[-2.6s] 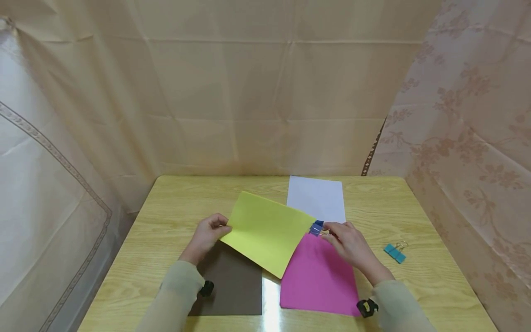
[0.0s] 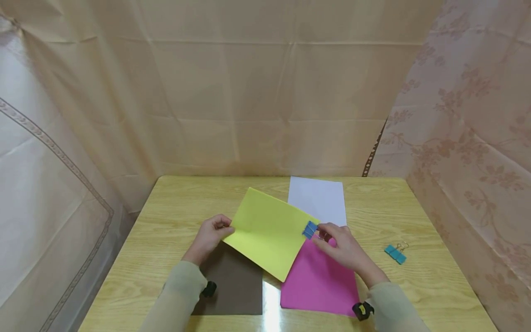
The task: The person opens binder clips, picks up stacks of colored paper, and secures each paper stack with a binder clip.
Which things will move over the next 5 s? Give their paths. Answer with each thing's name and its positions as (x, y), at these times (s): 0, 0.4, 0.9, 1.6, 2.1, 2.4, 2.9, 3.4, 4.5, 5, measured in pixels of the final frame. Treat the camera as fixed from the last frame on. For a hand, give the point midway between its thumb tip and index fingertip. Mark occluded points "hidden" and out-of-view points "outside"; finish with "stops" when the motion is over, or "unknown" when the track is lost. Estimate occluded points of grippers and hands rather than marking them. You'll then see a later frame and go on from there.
yellow paper stack: (270, 232) (270, 232) (267, 229) (260, 220) (255, 212) (251, 208) (242, 202) (236, 202) (228, 210) (227, 208)
blue binder clip: (310, 231) (309, 229) (308, 223) (300, 210) (294, 200) (287, 194) (273, 184) (263, 186) (253, 192) (254, 191)
left hand: (234, 228) (234, 227) (232, 227) (227, 223) (224, 221) (220, 219) (213, 217) (208, 216) (198, 212) (200, 215)
right hand: (315, 236) (315, 234) (315, 228) (319, 229) (322, 233) (323, 235) (325, 236) (330, 236) (356, 231) (373, 232)

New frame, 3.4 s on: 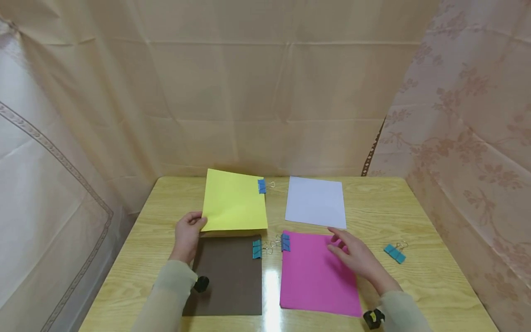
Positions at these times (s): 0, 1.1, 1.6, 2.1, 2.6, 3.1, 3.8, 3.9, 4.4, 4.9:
yellow paper stack: (235, 202) (227, 210) stops
blue binder clip: (262, 186) (252, 192) stops
left hand: (207, 216) (197, 213) (199, 215) (211, 217) (221, 224) (225, 231) (224, 235) stops
right hand: (329, 236) (355, 231) (372, 231) (385, 231) (392, 234) (399, 237) (402, 243) (402, 244) (400, 249) (397, 249)

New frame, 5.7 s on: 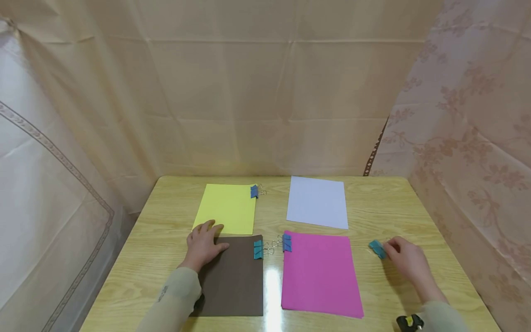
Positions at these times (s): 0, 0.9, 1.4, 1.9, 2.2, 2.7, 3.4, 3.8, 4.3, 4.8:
teal binder clip: (377, 249) (366, 240) (371, 239) (368, 244) stops
right hand: (386, 245) (375, 244) (381, 246) (383, 251) (381, 255) (378, 257) (375, 257) (377, 252) (375, 244) (372, 244)

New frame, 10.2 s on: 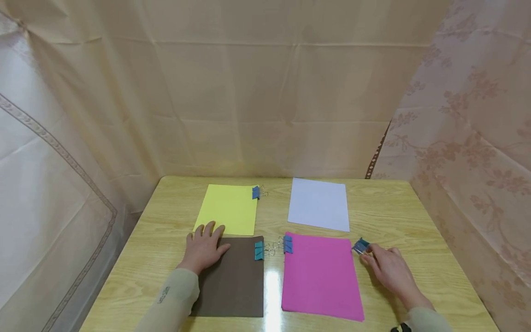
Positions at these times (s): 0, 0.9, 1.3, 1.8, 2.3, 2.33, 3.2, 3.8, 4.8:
white paper stack: (319, 204) (319, 204) (319, 204) (319, 204) (318, 205) (317, 205) (301, 209) stops
left hand: (226, 235) (273, 216) (297, 218) (308, 224) (307, 230) (306, 230) (290, 228) (287, 221) (291, 221)

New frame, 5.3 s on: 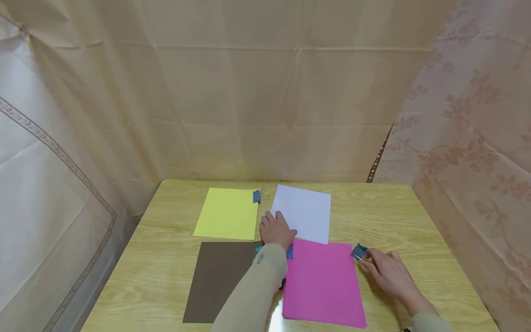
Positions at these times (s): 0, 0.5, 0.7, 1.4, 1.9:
left hand: (288, 225) (283, 225) (283, 227) (276, 224) (271, 222)

